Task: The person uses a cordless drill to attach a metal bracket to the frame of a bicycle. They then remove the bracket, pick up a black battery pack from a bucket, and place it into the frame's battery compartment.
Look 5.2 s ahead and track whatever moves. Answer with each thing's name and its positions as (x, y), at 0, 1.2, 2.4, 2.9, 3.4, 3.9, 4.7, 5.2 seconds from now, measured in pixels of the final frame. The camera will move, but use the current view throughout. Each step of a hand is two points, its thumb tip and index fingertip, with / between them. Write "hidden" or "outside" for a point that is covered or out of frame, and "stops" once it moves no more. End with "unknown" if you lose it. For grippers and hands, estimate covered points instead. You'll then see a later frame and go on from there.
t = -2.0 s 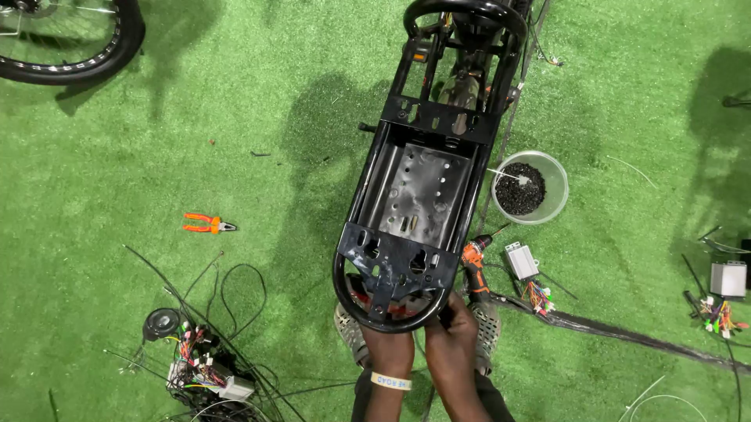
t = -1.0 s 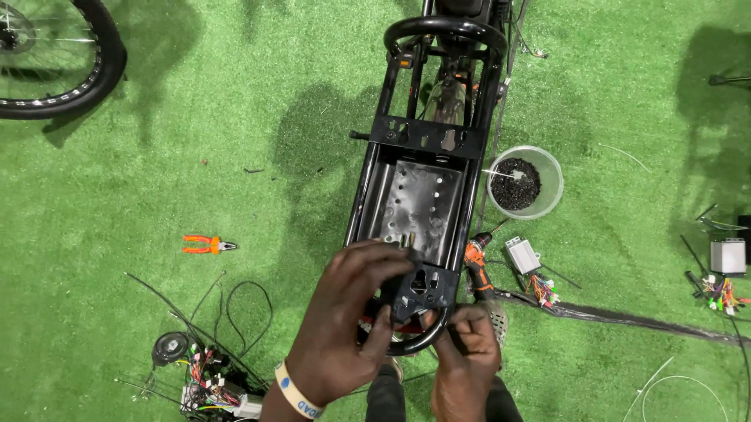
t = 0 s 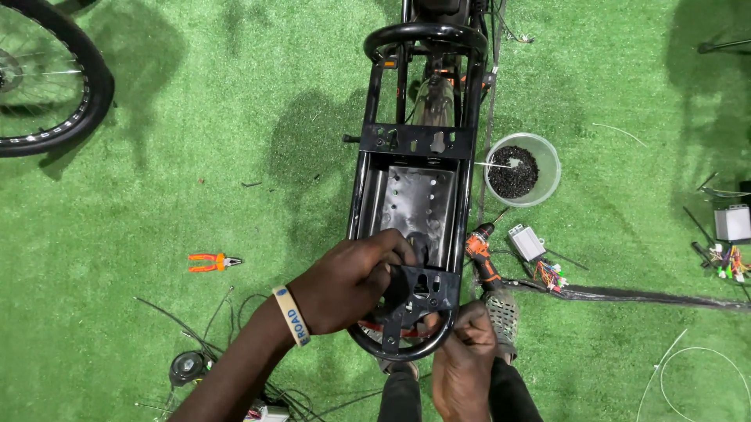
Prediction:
orange and black cordless drill: (480, 253) (480, 253) (560, 317) (715, 396) (697, 390) outside outside outside
left hand: (380, 277)/(407, 268) (524, 290)/(507, 268) (535, 271)/(498, 263) (613, 322)/(596, 306) (537, 361)/(523, 344) (365, 334)/(348, 316) (392, 309)/(392, 314) (400, 308)/(405, 305)
right hand: (430, 323)/(457, 327) (543, 266)/(534, 240) (543, 331)/(551, 325) (648, 411)/(663, 417) (613, 413)/(598, 405) outside/(578, 390) outside/(514, 371) outside/(457, 386)

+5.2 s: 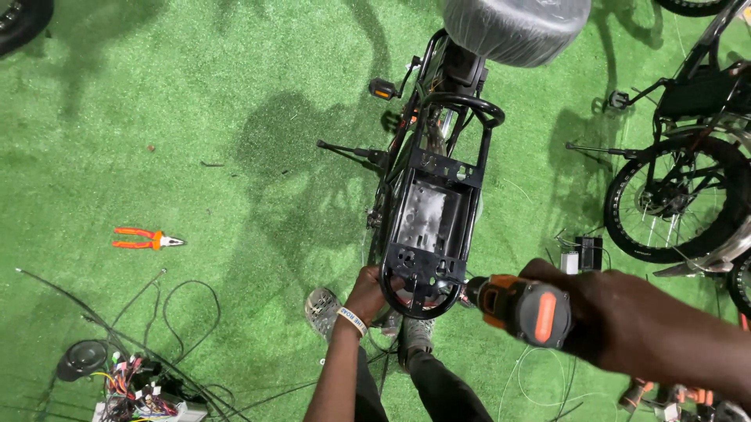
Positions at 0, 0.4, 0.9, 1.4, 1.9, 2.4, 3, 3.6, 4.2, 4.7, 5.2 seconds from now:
orange and black cordless drill: (522, 309) (529, 290) (532, 295) (530, 297) (530, 294) (529, 292) (531, 291) (568, 297) (593, 330) (524, 282) (479, 262)
left hand: (407, 280)/(409, 279) (410, 277)/(409, 279) (411, 275)/(411, 275) (411, 278)/(409, 278) (410, 277)/(410, 275) (411, 276)/(410, 277) (409, 277)/(410, 275) (408, 275)/(409, 275) (382, 290)/(375, 280) (428, 240)/(428, 236) (415, 221)/(416, 216)
right hand: (550, 336)/(511, 298) (521, 336)/(501, 274) (496, 327)/(497, 275) (515, 335)/(503, 282) (492, 334)/(490, 284) (498, 334)/(490, 279) (506, 338)/(492, 275) (542, 337)/(524, 276) (568, 348)/(553, 310) (522, 283)/(513, 262) (473, 265)/(476, 248)

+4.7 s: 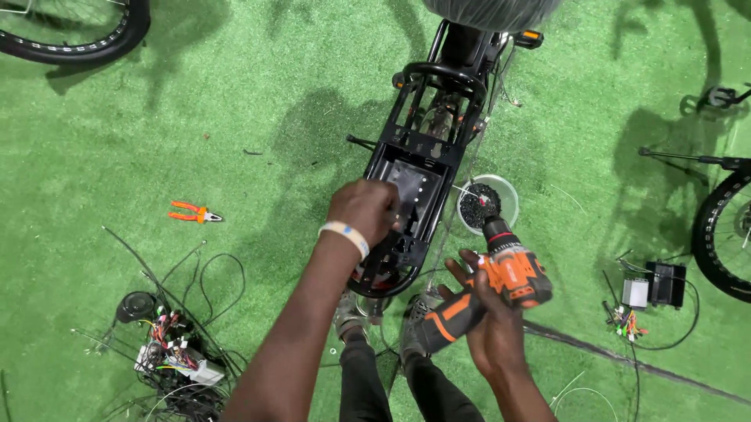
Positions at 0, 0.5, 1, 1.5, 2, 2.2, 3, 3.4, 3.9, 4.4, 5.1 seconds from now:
orange and black cordless drill: (502, 281) (463, 257) (491, 274) (473, 302) (426, 269) (428, 269) (431, 273) stops
black cable with white connector: hidden hidden hidden hidden (399, 271) (399, 271) (332, 299) (326, 293) (320, 287) (314, 280) (369, 309)
left hand: (390, 221)/(392, 217) (395, 207)/(399, 202) (335, 258)/(338, 250) (358, 261)/(359, 252) (391, 292)/(377, 287) (392, 293)/(387, 300) (324, 274)/(333, 278) (300, 283)/(302, 273) (339, 283)/(344, 269) (358, 274)/(361, 252) (323, 222)/(320, 211)
right hand: (480, 275)/(482, 254) (436, 252)/(447, 236) (462, 263)/(466, 253) (451, 298)/(457, 297) (430, 285)/(440, 269) (434, 290)/(439, 271) (342, 300)/(348, 282) (316, 271)/(316, 283) unknown

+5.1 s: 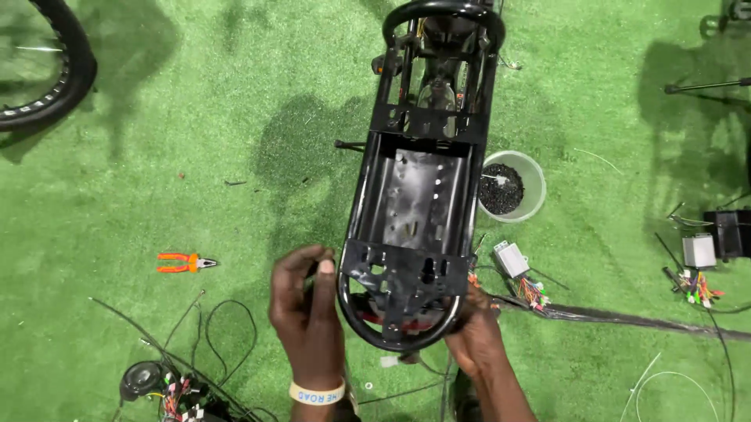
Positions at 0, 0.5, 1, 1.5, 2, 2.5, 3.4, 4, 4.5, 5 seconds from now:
orange and black cordless drill: (473, 281) (473, 281) (473, 281) (473, 281) (473, 281) (473, 281) (473, 281) (474, 278) (443, 291) (460, 307)
black cable with white connector: (413, 360) (399, 350) hidden hidden hidden hidden (425, 169) (397, 171) stops
left hand: (327, 266)/(319, 251) (443, 240)/(430, 244) (436, 249)/(425, 251) (435, 243)/(435, 208) (440, 242)/(446, 236) (428, 226)/(433, 238) (412, 165)/(427, 136) (591, 315)/(589, 282) (518, 205)/(527, 197) (513, 193)/(516, 189)
right hand: (438, 302)/(442, 281) (430, 307)/(423, 285) (418, 295)/(423, 280) (443, 305)/(442, 297) (415, 344)/(411, 315) (456, 311)/(461, 296) (507, 279)/(511, 267) (499, 299)/(509, 290) (476, 289)/(484, 278) (504, 292)/(503, 273)

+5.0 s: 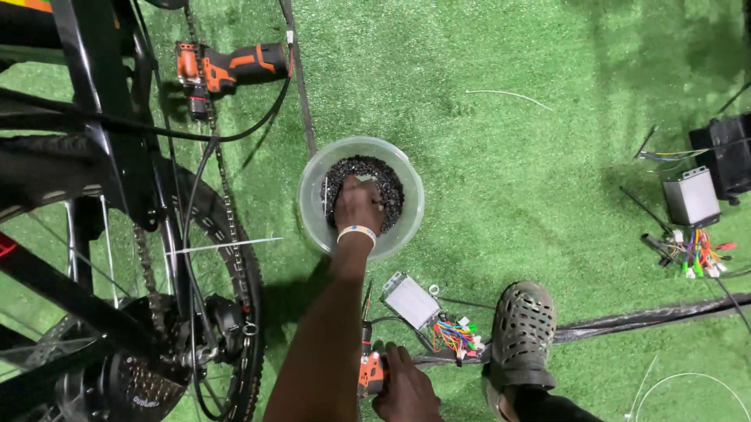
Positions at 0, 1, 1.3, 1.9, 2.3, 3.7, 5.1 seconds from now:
orange and black cordless drill: (372, 372) outside hidden hidden hidden hidden hidden
left hand: (376, 209)/(377, 203) outside unknown
right hand: (385, 398)/(382, 357) outside unknown

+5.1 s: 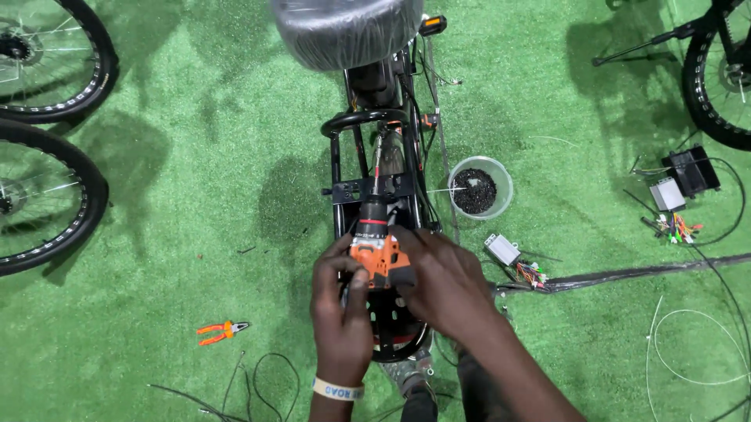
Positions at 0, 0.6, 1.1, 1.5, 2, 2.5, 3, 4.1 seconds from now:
orange and black cordless drill: (378, 258) (387, 241) (396, 247) (401, 250) (389, 201) (394, 191) (392, 183) (357, 203)
left hand: (357, 273)/(359, 269) (369, 275)/(367, 275) (367, 268)/(367, 266) (364, 243)/(363, 242) (352, 177)/(349, 178) (361, 181)/(357, 178) (356, 169)/(355, 166) (312, 199)/(310, 198)
right hand: (406, 288)/(395, 226) (406, 261)/(394, 219) (447, 239)/(440, 231) (453, 244)/(440, 246) (440, 208)/(437, 211) (442, 232)/(445, 206) (428, 223)/(439, 190) (381, 237)/(395, 185)

